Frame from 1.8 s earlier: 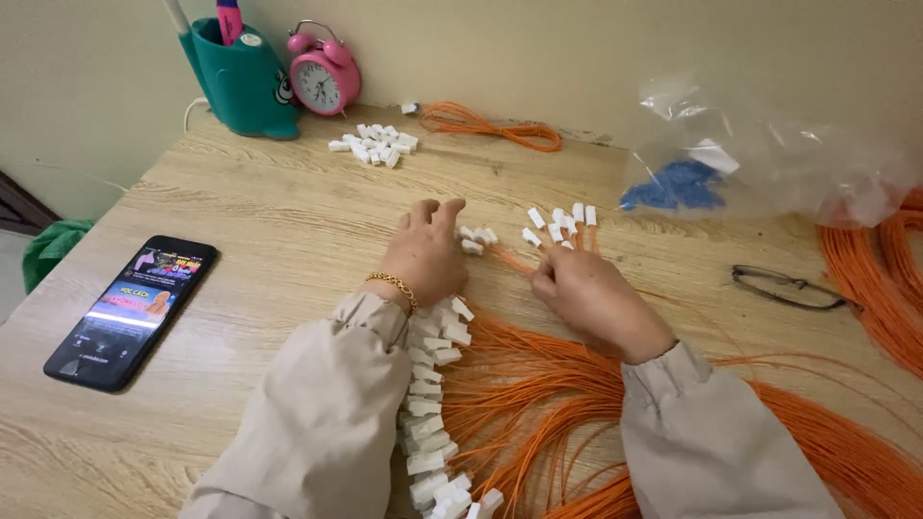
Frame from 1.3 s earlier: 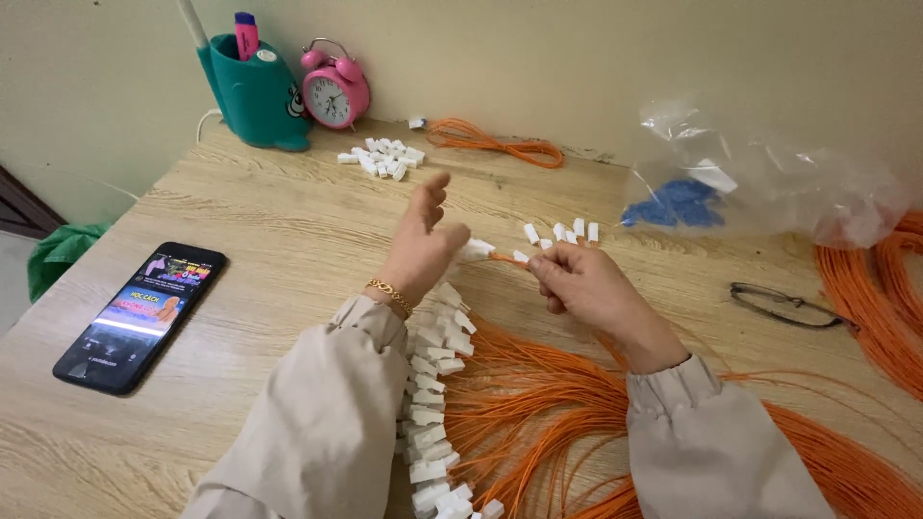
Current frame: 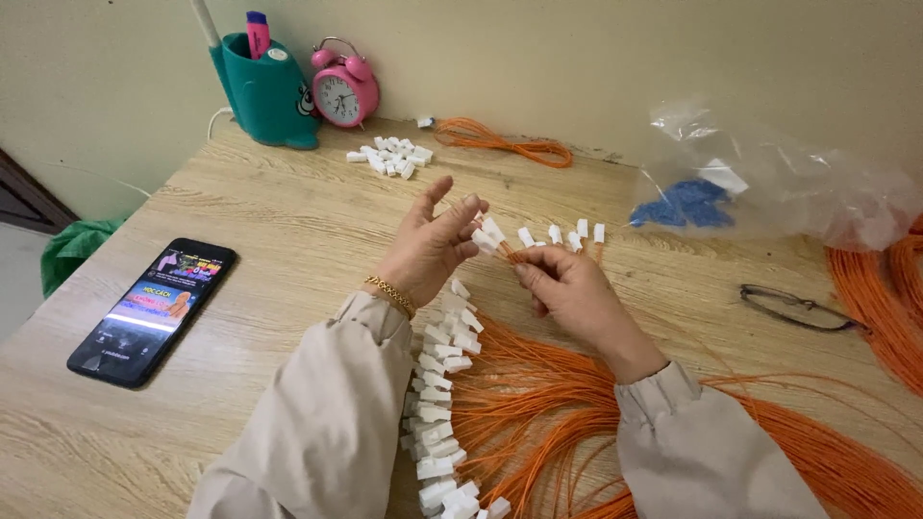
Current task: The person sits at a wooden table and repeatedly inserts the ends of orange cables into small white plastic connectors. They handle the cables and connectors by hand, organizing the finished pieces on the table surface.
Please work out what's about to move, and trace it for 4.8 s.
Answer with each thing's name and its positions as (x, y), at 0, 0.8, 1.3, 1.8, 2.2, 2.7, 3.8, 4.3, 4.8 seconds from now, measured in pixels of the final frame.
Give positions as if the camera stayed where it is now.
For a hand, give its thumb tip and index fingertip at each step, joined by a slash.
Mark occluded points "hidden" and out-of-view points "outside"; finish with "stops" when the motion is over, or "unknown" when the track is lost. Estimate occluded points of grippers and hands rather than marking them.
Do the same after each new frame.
small bunch of orange cables with white connectors: (512, 257) (527, 307) stops
thick bundle of orange cables with metal tips: (603, 503) (603, 503) outside outside outside outside outside outside outside
left hand: (477, 197)/(451, 187) (474, 259)/(461, 228) (445, 278)/(442, 252) (451, 277)/(440, 249) (447, 278)/(440, 251) (450, 275)/(444, 250) outside outside outside
right hand: (519, 269)/(516, 263) (542, 286)/(532, 277) outside outside (637, 518)/(605, 502) outside/(586, 517) outside/(586, 491) outside outside

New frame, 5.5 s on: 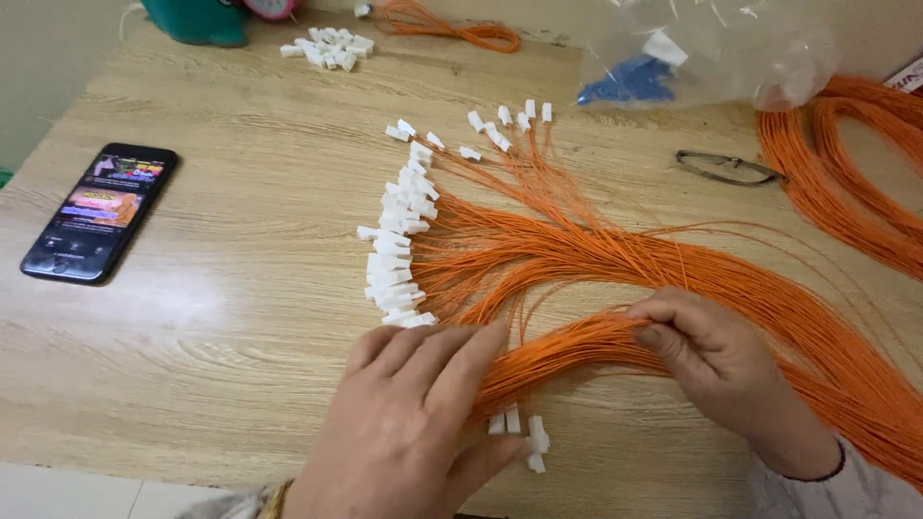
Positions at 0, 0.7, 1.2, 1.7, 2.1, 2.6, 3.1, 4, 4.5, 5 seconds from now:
thick bundle of orange cables with metal tips: (598, 342) (504, 103) (504, 103) (504, 103) (504, 103) (504, 103) hidden hidden hidden hidden
thin bunch of orange cables with metal tips: (632, 316) (641, 191) (473, 75) (410, 103) (528, 120) (454, 108) (446, 117) (481, 103) (496, 97) (492, 111)
left hand: (533, 446)/(501, 328) (532, 203)/(548, 194) (352, 139)/(364, 123) (65, 97)/(97, 89) (363, 111)/(370, 109) (432, 77)/(427, 64) (422, 20)/(474, 66) (462, 106)/(460, 111) (455, 101)/(462, 104) (421, 115)/(424, 103)
right hand: (642, 333)/(621, 319) (728, 211)/(704, 200) (539, 73)/(537, 62) (593, 108)/(576, 113) (665, 128)/(673, 111) (462, 101)/(453, 106) (462, 119)/(453, 128) (470, 102)/(467, 115) (476, 106)/(477, 114) (481, 108)/(475, 123)

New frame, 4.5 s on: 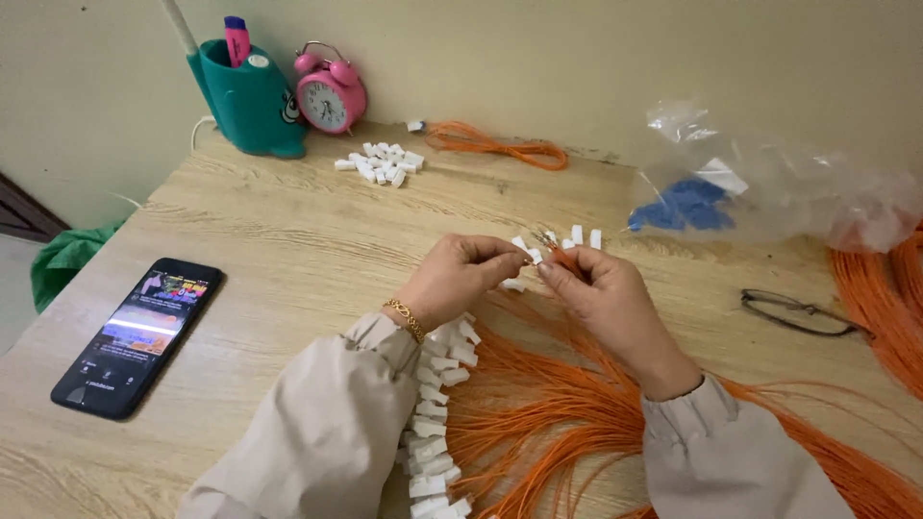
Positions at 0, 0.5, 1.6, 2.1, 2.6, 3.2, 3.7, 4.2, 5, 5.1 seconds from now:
thin bunch of orange cables with metal tips: (565, 259) (558, 266) (550, 267) (572, 306) (564, 301) (563, 294) (570, 306) (572, 305) (565, 306) (564, 307)
left hand: (522, 262)/(527, 259) (480, 254)/(483, 238) (478, 279)/(483, 271) (509, 251)/(521, 246) (525, 267)/(533, 262) (524, 262)/(528, 267) (508, 248)/(521, 253) (520, 253)/(529, 255) stops

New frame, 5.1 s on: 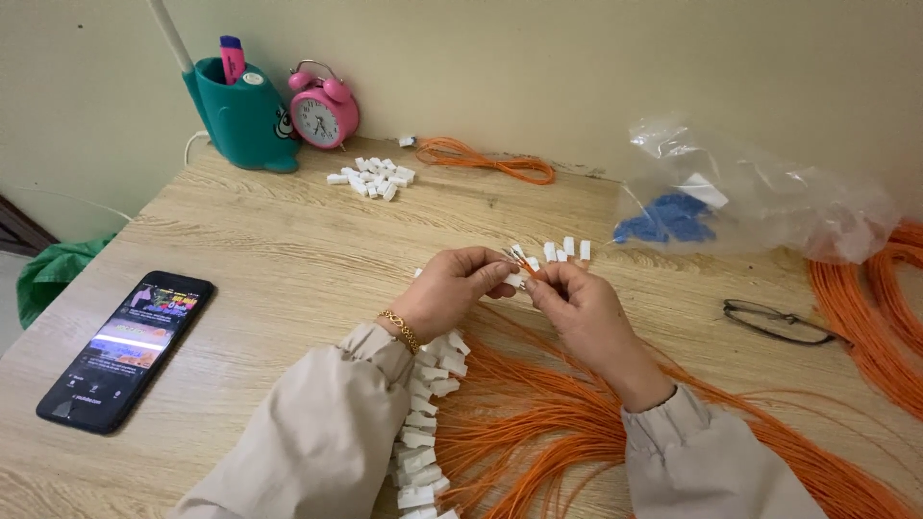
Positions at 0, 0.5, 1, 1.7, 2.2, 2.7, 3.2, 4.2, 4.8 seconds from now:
thin bunch of orange cables with metal tips: (552, 317) (551, 319) (553, 318) (573, 310) (560, 315) (560, 312) (549, 301) (557, 313) (557, 314)
small white plastic connector: (513, 280) (514, 280) (516, 281) (560, 230) (519, 254) (519, 253) hidden hidden hidden
left hand: (510, 267)/(519, 269) (509, 270)/(518, 272) (511, 270)/(520, 271) (441, 253)/(446, 240) (444, 276)/(442, 267) (441, 274)/(441, 272) (514, 264)/(519, 255) (518, 269)/(520, 264) (520, 276)/(526, 269)
right hand: (532, 286)/(528, 290) (531, 283)/(527, 290) (536, 287)/(531, 290) (575, 260)/(572, 265) (545, 264)/(537, 265) (545, 267)/(536, 279) (539, 267)/(528, 289) (532, 271)/(531, 284) (533, 276)/(534, 285)

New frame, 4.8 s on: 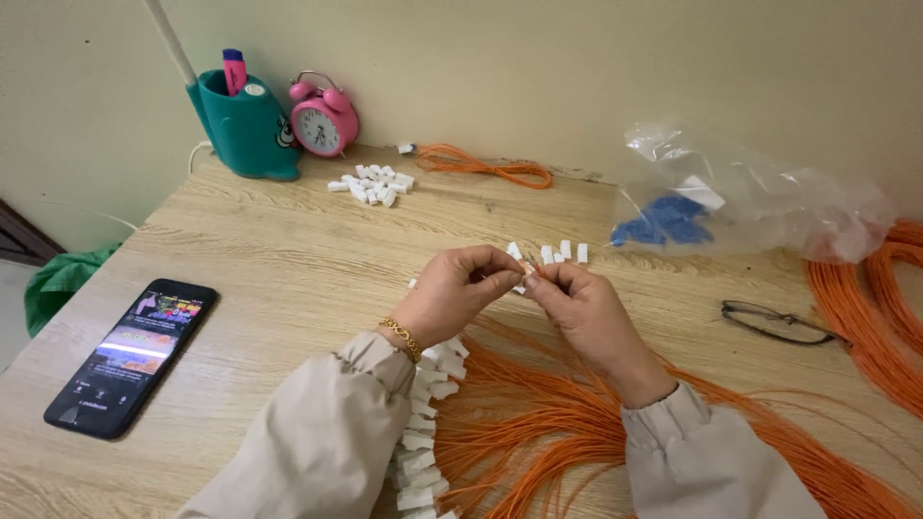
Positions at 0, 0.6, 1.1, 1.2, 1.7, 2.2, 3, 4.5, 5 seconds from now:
left hand: (516, 280)/(522, 273) (502, 271)/(505, 275) (505, 267)/(508, 273) (503, 264)/(508, 269) (504, 276)/(506, 259) (497, 271)/(509, 262) (500, 273)/(512, 264) (507, 280)/(520, 269) (506, 282)/(519, 272)
right hand: (529, 280)/(530, 289) (588, 243)/(572, 245) (529, 280)/(533, 275) (538, 271)/(537, 272) (542, 275)/(540, 286) (542, 279)/(539, 290) (537, 283)/(533, 283) (530, 289)/(528, 285) (534, 294)/(532, 292)

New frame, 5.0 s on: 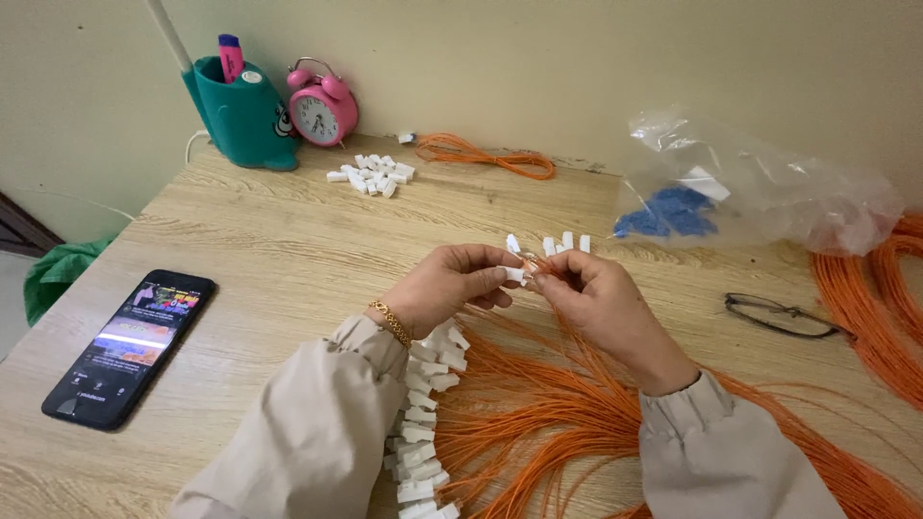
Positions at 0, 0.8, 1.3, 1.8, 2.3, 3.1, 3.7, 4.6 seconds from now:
small white plastic connector: (513, 274) (514, 272) (517, 274) (510, 248) (504, 233) (501, 236) stops
left hand: (507, 274)/(521, 264) (510, 270)/(524, 258) (511, 274)/(525, 264) (506, 260)/(498, 214) (511, 249)/(517, 245) (517, 259)/(518, 256) (512, 265)/(513, 267) (455, 271)/(464, 250)
right hand: (536, 286)/(533, 284) (536, 280)/(528, 279) (536, 280)/(528, 279) (547, 257)/(541, 252) (531, 265)/(525, 272) (530, 261)/(529, 261) (526, 265)/(528, 261) (532, 273)/(533, 280)

